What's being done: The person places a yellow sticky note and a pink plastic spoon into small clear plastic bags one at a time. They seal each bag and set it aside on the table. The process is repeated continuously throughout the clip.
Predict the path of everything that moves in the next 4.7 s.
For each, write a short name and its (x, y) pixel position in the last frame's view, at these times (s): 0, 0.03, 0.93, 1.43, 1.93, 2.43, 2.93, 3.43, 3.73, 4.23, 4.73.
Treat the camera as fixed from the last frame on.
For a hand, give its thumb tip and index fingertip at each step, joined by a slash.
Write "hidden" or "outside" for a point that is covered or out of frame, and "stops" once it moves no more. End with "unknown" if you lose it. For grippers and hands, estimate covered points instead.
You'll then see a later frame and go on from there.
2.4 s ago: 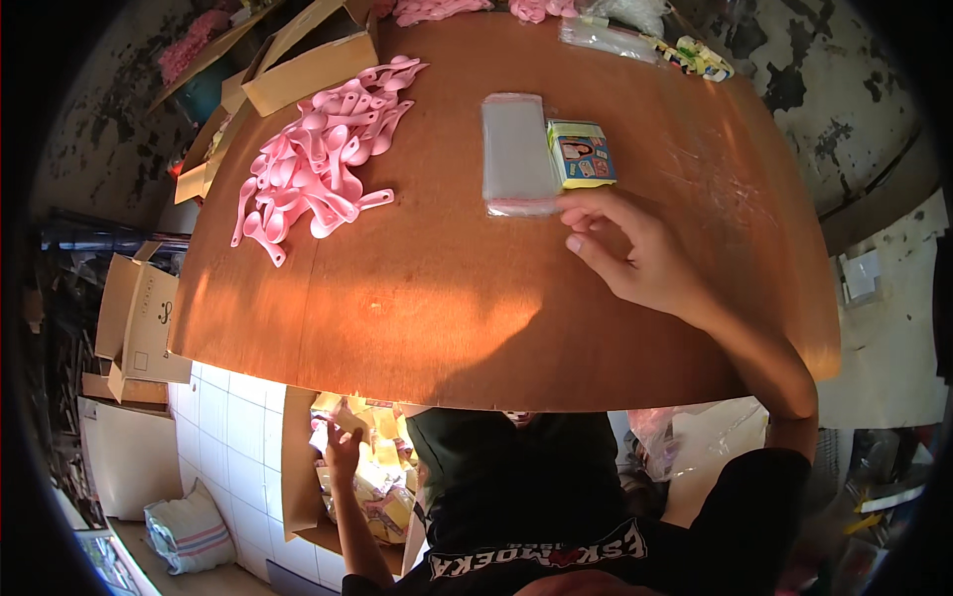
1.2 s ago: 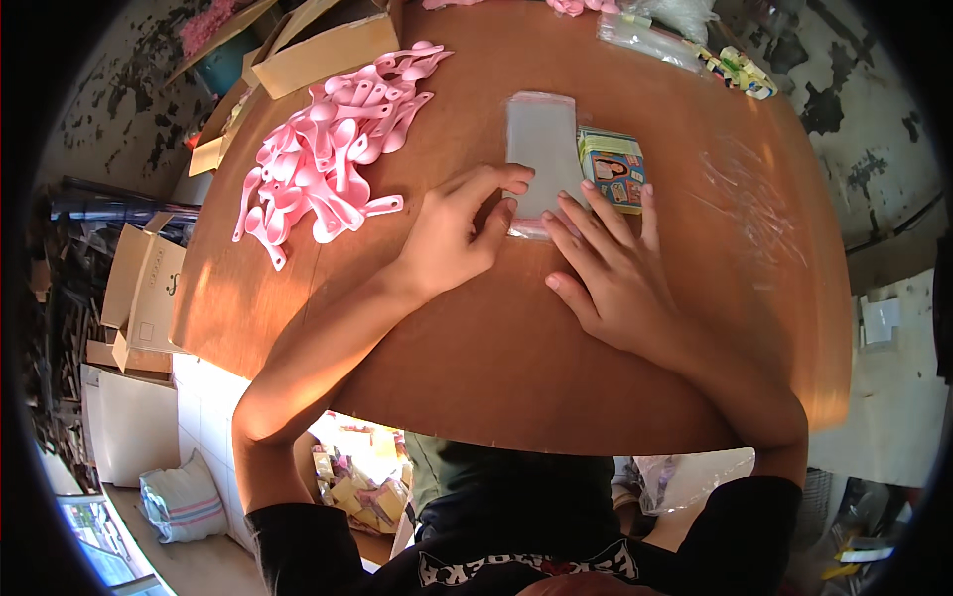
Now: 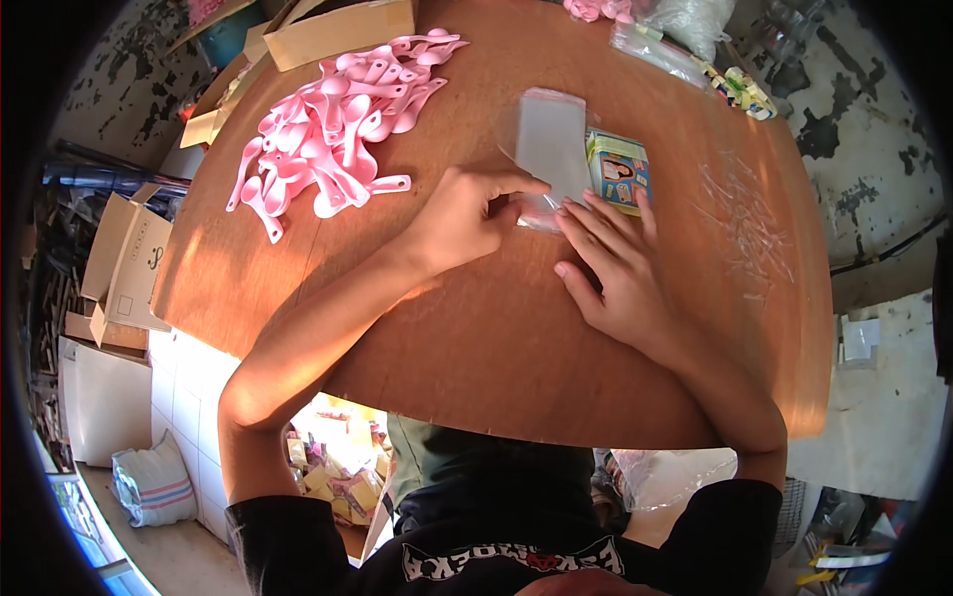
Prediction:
clear plastic bag: (548, 161) (549, 161) (536, 186) (537, 174) (547, 234) (553, 257) (544, 259) (525, 292) (544, 281) (530, 301) (534, 270)
yellow card with printed front: (619, 176) (619, 176) (619, 176) (625, 179) (637, 188) (603, 212) (569, 254) (533, 292) (543, 279) (519, 314) (520, 275)
left hand: (517, 216)/(543, 191) (517, 213)/(542, 189) (539, 220)/(546, 211) (514, 179)/(524, 161) (543, 235)/(548, 190) (557, 249)/(567, 200) (553, 259)/(563, 195) (567, 272)/(575, 197) (566, 279)/(574, 201) (564, 296)/(587, 213) (556, 268)/(564, 197)
right hand: (569, 264)/(567, 221) (569, 264)/(567, 221) (605, 234)/(609, 210) (651, 212)/(653, 199) (709, 203)/(704, 183) (662, 211)/(665, 191) (627, 245)/(623, 224) (594, 286)/(580, 268) (605, 270)/(592, 254) (587, 315)/(567, 278) (635, 225)/(624, 210)

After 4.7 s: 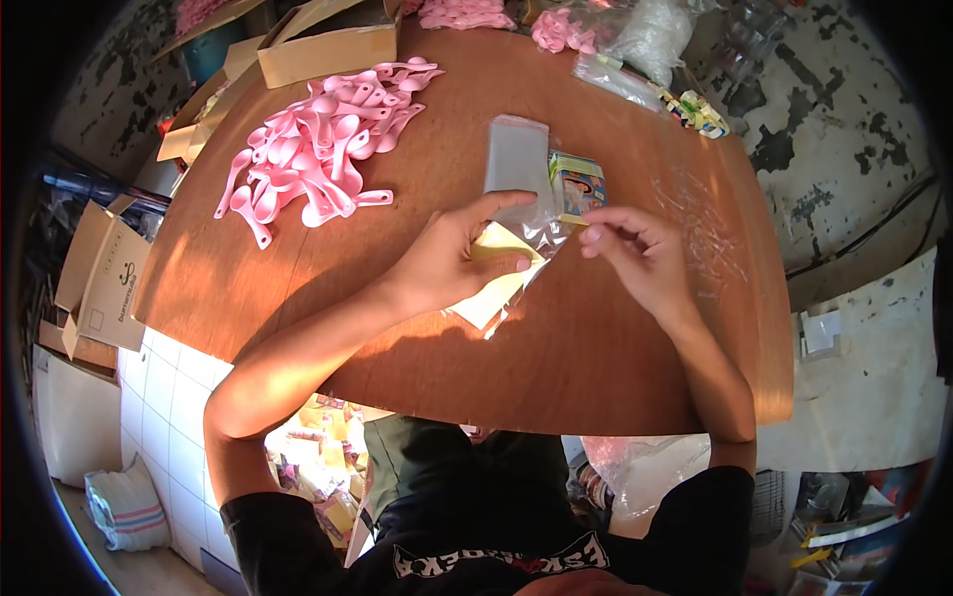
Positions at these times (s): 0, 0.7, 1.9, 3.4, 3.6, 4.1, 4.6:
clear plastic bag: (506, 271) (517, 332) (509, 281) (529, 193) (507, 291) (500, 305) (496, 332)
yellow card with printed front: (493, 277) (472, 349) (490, 291) (513, 219) (491, 323) (476, 334) (470, 355)
pink plastic spoon: (360, 198) (360, 198) (638, 182) (544, 202) (523, 276) (517, 298) (522, 321)
left hand: (526, 269)/(531, 208) (500, 369)/(556, 331) (530, 284)/(542, 225) (516, 226)/(503, 139) (508, 241)/(539, 193) (525, 252)/(543, 220) (530, 284)/(564, 241)
right hand: (594, 230)/(584, 218) (428, 217)/(418, 188) (699, 158)/(699, 137) (589, 158)/(578, 145) (554, 197)/(540, 188) (558, 213)/(557, 199) (578, 238)/(588, 237)

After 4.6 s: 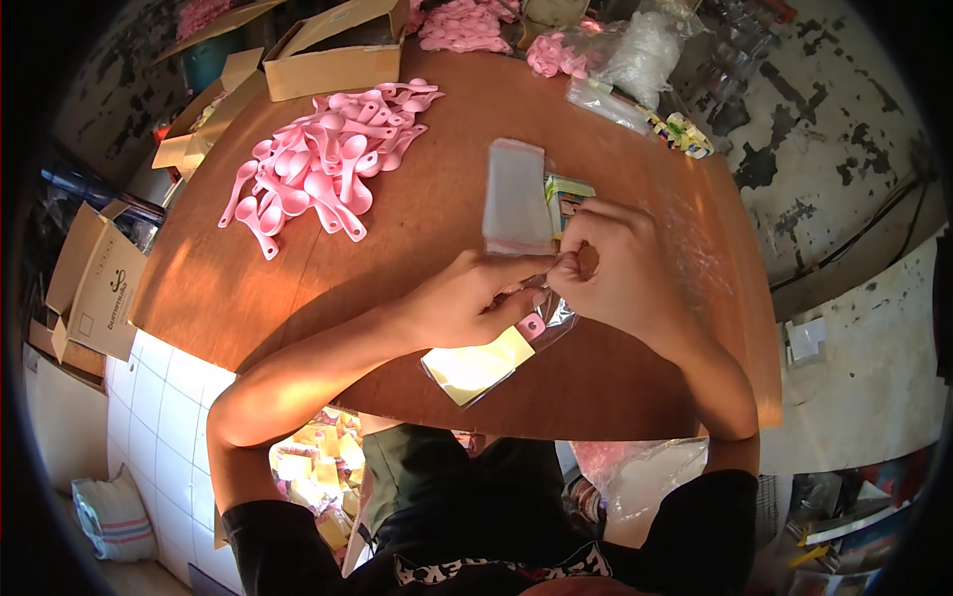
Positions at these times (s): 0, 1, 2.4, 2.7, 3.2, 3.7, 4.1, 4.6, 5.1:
clear plastic bag: (499, 343) (521, 286) (536, 292) (529, 312) (529, 316) (533, 322) (528, 325) (523, 313) (524, 289)
yellow card with printed front: (476, 364) (499, 323) (527, 318) (525, 324) (527, 328) (527, 331) (524, 333) (519, 319) (521, 296)
pink plastic spoon: (524, 331) (531, 286) (559, 276) (559, 282) (557, 282) (559, 286) (557, 289) (555, 277) (561, 259)
left hand: (530, 298)/(561, 258) (519, 247)/(528, 213) (532, 267)/(533, 248) (520, 263)/(522, 261) (516, 263)/(526, 252) (506, 273)/(524, 268) (492, 278)/(513, 280) (506, 272)/(514, 260) (510, 289)/(523, 234)
right hand: (574, 255)/(584, 254) (676, 206)/(676, 195) (575, 266)/(563, 260) (573, 275)/(562, 269) (573, 281)/(563, 272) (576, 288)/(567, 285) (580, 295)/(569, 290) (561, 305)/(563, 278) (576, 286)/(574, 251)

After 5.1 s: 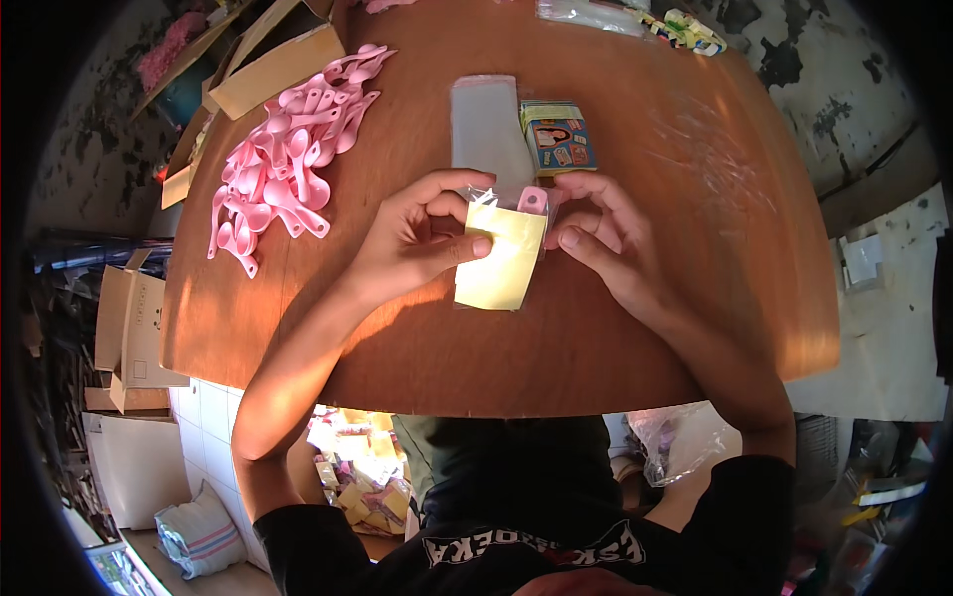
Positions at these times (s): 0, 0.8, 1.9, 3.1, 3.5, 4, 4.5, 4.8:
clear plastic bag: (488, 134) (488, 134) (488, 134) (452, 165) (477, 235) (482, 244) (468, 226) (485, 208)
yellow card with printed front: (560, 143) (560, 143) (560, 143) (579, 150) (539, 181) (488, 243) (449, 252) (463, 230)
left hand: (485, 252)/(489, 184) (389, 473)/(388, 434) (452, 186)/(463, 151) (435, 171)/(447, 169) (484, 225)/(490, 215) (490, 233)/(497, 225) (470, 194)/(476, 156) (485, 206)/(487, 164)
right hand: (563, 235)/(557, 191) (544, 248)/(534, 225) (514, 237)/(522, 181) (627, 149)/(633, 141) (588, 170)/(591, 156) (538, 220)/(534, 206) (496, 219)/(482, 201) (457, 77)/(441, 69)

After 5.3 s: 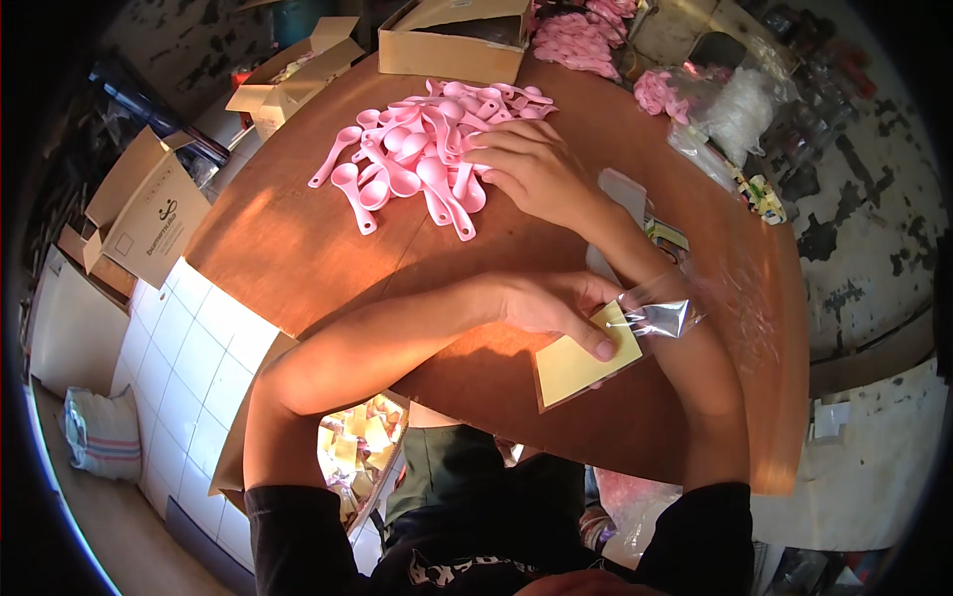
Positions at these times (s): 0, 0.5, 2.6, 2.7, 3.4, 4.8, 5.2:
clear plastic bag: (614, 340) (621, 339) (659, 251) (654, 260) (598, 346) (620, 309) (661, 278)
yellow card with printed front: (587, 356) (585, 359) (644, 275) (640, 289) (579, 371) (605, 330) (655, 305)
pink plastic spoon: (441, 131) (489, 135) (651, 244) (645, 253) (602, 329) (608, 297) (650, 260)
left hand: (607, 365)/(642, 338) (602, 369)/(640, 346) (624, 271)/(620, 193) (624, 274)/(623, 196) (626, 302)/(642, 270) (631, 269)/(635, 261) (629, 269)/(631, 197)
right hand: (490, 174)/(473, 157) (490, 178)/(486, 165) (718, 230)/(712, 208) (715, 234)/(707, 212) (660, 280)/(664, 268) (730, 263)/(735, 247) (715, 261)/(722, 243)

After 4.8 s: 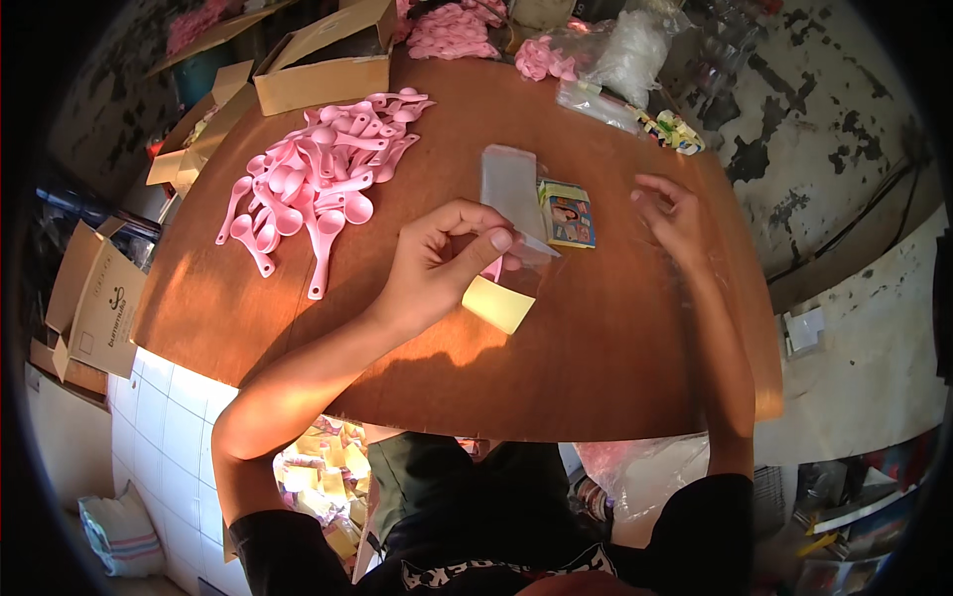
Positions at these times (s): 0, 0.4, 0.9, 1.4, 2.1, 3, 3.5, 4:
clear plastic bag: (508, 280) (533, 237) (525, 244) (518, 268) (521, 275) (528, 288) (520, 282) (479, 459)
yellow card with printed front: (497, 304) (532, 267) (524, 268) (515, 290) (516, 296) (524, 304) (518, 297) (463, 474)
pink plastic spoon: (493, 271) (516, 223) (519, 235) (515, 253) (520, 248) (527, 257) (520, 251) (471, 443)
left hand: (505, 237)/(510, 228) (488, 239)/(482, 167) (519, 259)/(516, 195) (512, 247)/(520, 229) (496, 226)/(510, 217) (491, 241)/(512, 237) (498, 250)/(506, 225) (448, 466)/(476, 435)
right hand: (640, 203)/(643, 186) (581, 203)/(586, 182) (563, 211)/(562, 206) (556, 224)/(555, 216) (560, 240)/(553, 228) (573, 259)/(559, 250) (553, 280)/(552, 248) (577, 271)/(574, 236)

